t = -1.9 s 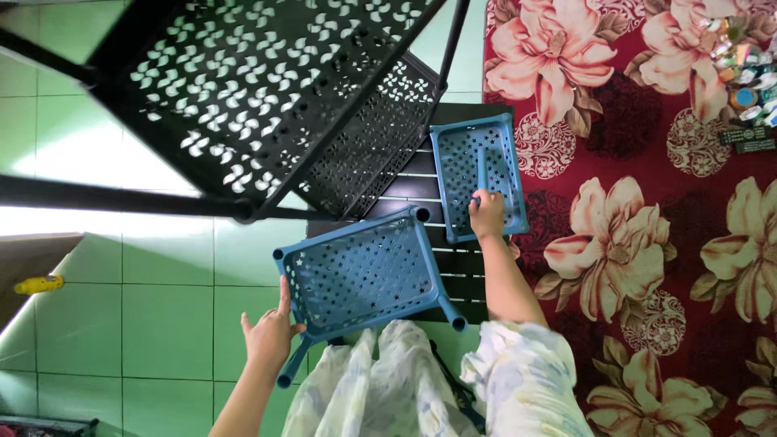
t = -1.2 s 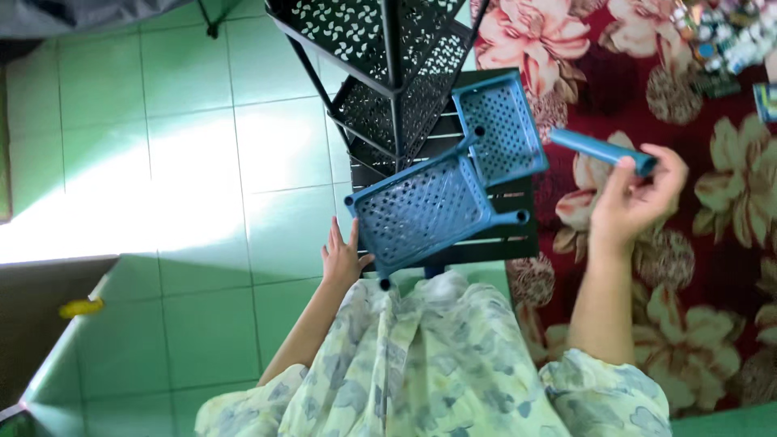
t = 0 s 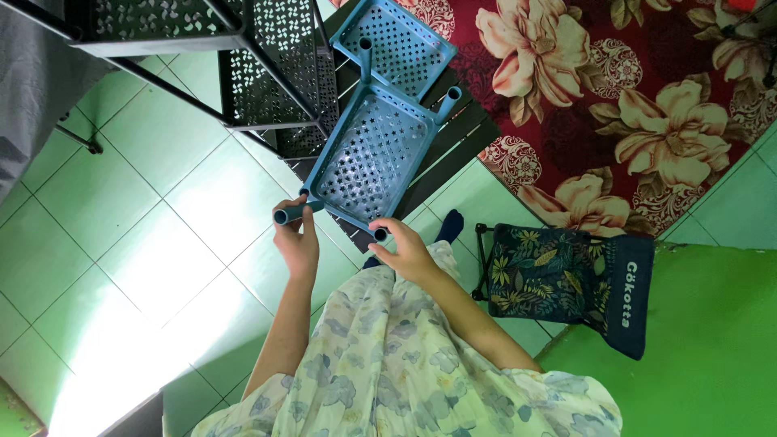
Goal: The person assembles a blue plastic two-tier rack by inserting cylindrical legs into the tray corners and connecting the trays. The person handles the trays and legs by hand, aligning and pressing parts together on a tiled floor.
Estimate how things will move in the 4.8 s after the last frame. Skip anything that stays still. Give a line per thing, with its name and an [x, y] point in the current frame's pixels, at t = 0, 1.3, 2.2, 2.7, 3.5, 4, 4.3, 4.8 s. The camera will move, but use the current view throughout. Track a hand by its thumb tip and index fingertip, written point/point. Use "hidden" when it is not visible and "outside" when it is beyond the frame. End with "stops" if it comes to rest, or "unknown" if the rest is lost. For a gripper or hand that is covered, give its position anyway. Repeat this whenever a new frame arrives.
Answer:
blue perforated plastic tray: [371, 155] [383, 149] [382, 142] [380, 142] [381, 144] [381, 147] stops
blue cylindrical plastic leg: [299, 211] [289, 213] [306, 186] [305, 185] [309, 182] stops
blue cylindrical plastic leg: [380, 233] [402, 225] stops
left hand: [308, 209]/[294, 202] [296, 211]/[281, 204] [316, 184]/[306, 178] [315, 184]/[304, 178] [317, 181]/[311, 176] [314, 189]/[315, 179] [315, 186]/[315, 178] [324, 172]/[317, 174]
right hand: [372, 248]/[373, 224] [389, 229]/[396, 219] stops

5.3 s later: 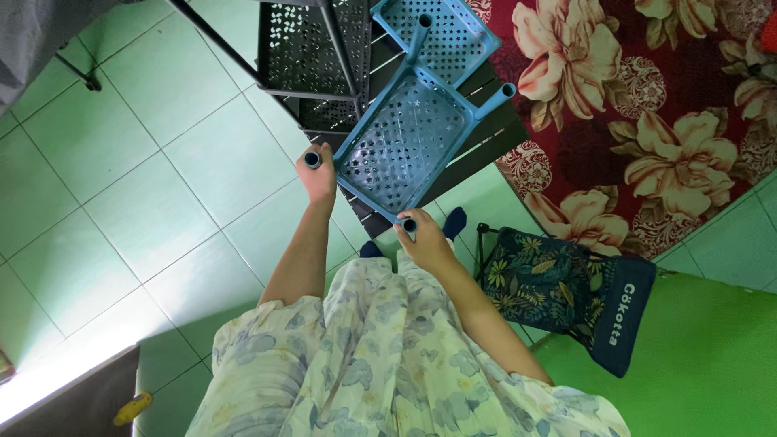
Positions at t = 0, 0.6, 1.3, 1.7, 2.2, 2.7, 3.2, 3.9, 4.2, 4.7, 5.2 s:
blue perforated plastic tray: [403, 142] [402, 144] [404, 146] [401, 149] [410, 153] [432, 147] [414, 147] [438, 154] [426, 157] stops
blue cylindrical plastic leg: [319, 163] [312, 166] [363, 206] [367, 208] [373, 213] [386, 225] [394, 193] [452, 180] [346, 230] [350, 205] [343, 199]
blue cylindrical plastic leg: [407, 225] [410, 225] [411, 228] [408, 231] [429, 186] [439, 158] [443, 162] [433, 163] stops
left hand: [326, 146]/[323, 165] [320, 149]/[315, 163] [388, 217]/[356, 199] [390, 220]/[359, 201] [394, 223]/[363, 202] [397, 220]/[375, 218] [409, 187]/[374, 194] [448, 192]/[430, 180] [352, 218]/[344, 219] [354, 198]/[342, 197] [349, 193]/[339, 192]
right hand: [397, 228]/[403, 218] [398, 228]/[403, 218] [394, 226]/[400, 224] [394, 220]/[403, 233] [457, 170]/[467, 161] [465, 133]/[464, 125] [470, 132]/[466, 140] [454, 192]/[441, 173] [459, 211]/[445, 184] [456, 205]/[443, 187] [457, 203]/[448, 188]

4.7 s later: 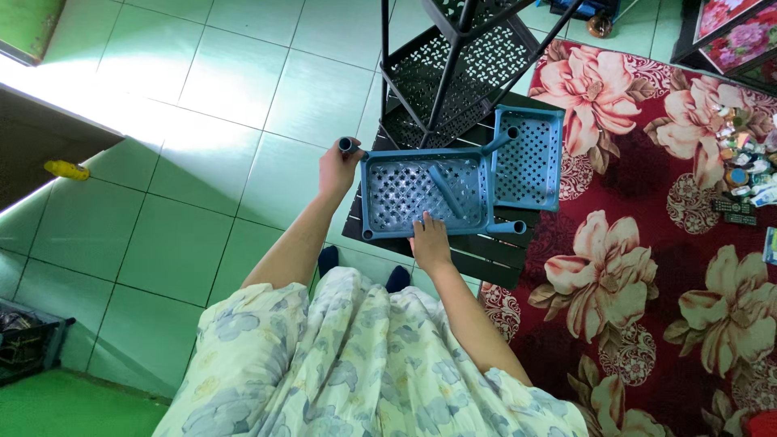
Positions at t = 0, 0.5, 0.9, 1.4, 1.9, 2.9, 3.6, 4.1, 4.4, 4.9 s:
left hand: [361, 154]/[355, 145] [362, 149]/[358, 141] [368, 152]/[366, 144] [372, 152]/[362, 140] [373, 141]/[365, 143] [373, 152]/[367, 146] [380, 243]/[353, 208] [378, 241]/[363, 207] [375, 237]/[365, 207] [380, 242]/[367, 207]
right hand: [410, 240]/[416, 222] [413, 240]/[418, 225] [414, 240]/[417, 227] [415, 239]/[418, 226] [414, 238]/[416, 226] [416, 238]/[419, 226] [383, 192]/[390, 172] [350, 150]/[360, 145] stops

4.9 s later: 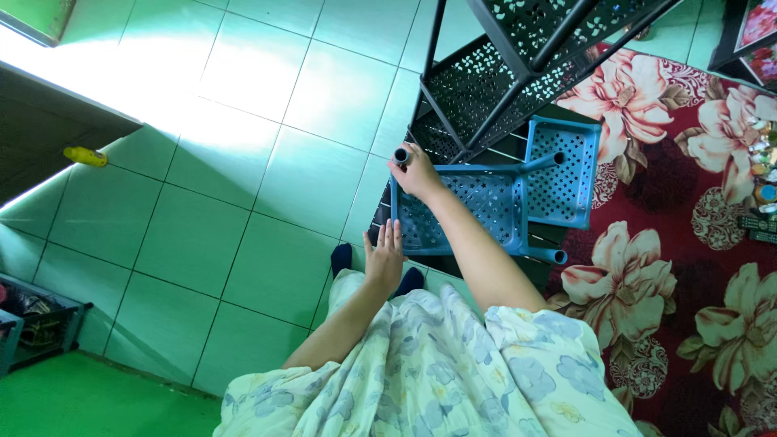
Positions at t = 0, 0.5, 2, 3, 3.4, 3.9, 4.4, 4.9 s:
blue cylindrical plastic leg: [401, 160] [400, 164] [416, 130] stops
blue cylindrical plastic leg: [546, 254] [546, 254] [554, 247] [559, 246] [557, 243] [575, 238] [454, 218] [429, 204]
left hand: [406, 258]/[396, 221] [405, 259]/[397, 223] [411, 246]/[400, 209] [413, 245]/[403, 208] [413, 244]/[403, 206] [412, 243]/[401, 204] [375, 241]/[370, 215] [390, 231]/[405, 197]
right hand: [389, 163]/[397, 162] [390, 168]/[396, 162] [551, 237]/[556, 241] [551, 238]/[550, 246] [547, 241]/[547, 245] [603, 241]/[598, 236] [458, 212]/[463, 209] [428, 197]/[435, 195]

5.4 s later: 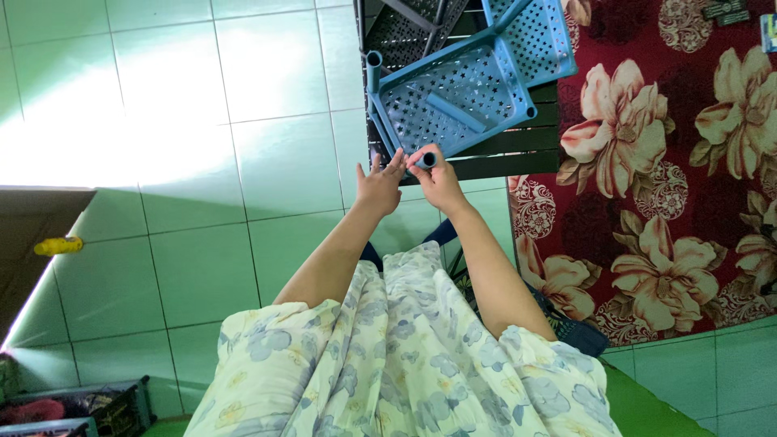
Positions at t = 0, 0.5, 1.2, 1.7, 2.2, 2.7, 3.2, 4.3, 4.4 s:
blue perforated plastic tray: [452, 102] [452, 102] [452, 102] [452, 102] [452, 102] [452, 102] [452, 102] [467, 132] [468, 133]
blue cylindrical plastic leg: [421, 163] [423, 165] [424, 161] [425, 165] [423, 164] [426, 167] [446, 194] stops
blue cylindrical plastic leg: [511, 13] [511, 13] [511, 13] [511, 13] [511, 13] [511, 13] [511, 13] [511, 13] [534, 37]
left hand: [397, 195]/[405, 157] [390, 194]/[405, 157] [388, 191]/[404, 162] [387, 194]/[405, 162] [386, 195]/[403, 164] [385, 195]/[406, 162] [397, 195]/[386, 160] [476, 205]/[468, 171] [479, 208]/[471, 171]
right hand: [412, 165]/[417, 158] [411, 150]/[414, 167] [407, 157]/[417, 156] [411, 150]/[412, 163] [406, 152]/[415, 161] [412, 151]/[416, 165] [476, 167]/[483, 156] [539, 53]/[558, 26] [533, 28]/[539, 21]

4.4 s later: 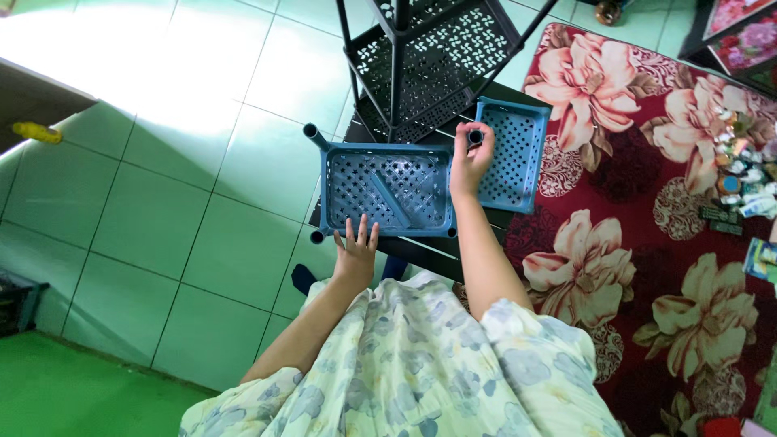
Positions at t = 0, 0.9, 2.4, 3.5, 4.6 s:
blue perforated plastic tray: [387, 191] [393, 193] [393, 193] [376, 179] [372, 183]
blue cylindrical plastic leg: [317, 137] [317, 137] [317, 137] [317, 137] [304, 127]
blue cylindrical plastic leg: [319, 235] [319, 235] [319, 235] [319, 235] [291, 220]
blue cylindrical plastic leg: [470, 140] [471, 142] [475, 141] [427, 132] [427, 132]
left hand: [367, 259]/[374, 224] [374, 270]/[378, 224] [372, 271]/[378, 227] [303, 156]/[266, 107] [320, 121]/[308, 135]
right hand: [460, 131]/[470, 128] [462, 126]/[470, 135] [479, 114]/[471, 135] [346, 234]/[339, 206] [291, 204]/[288, 218]

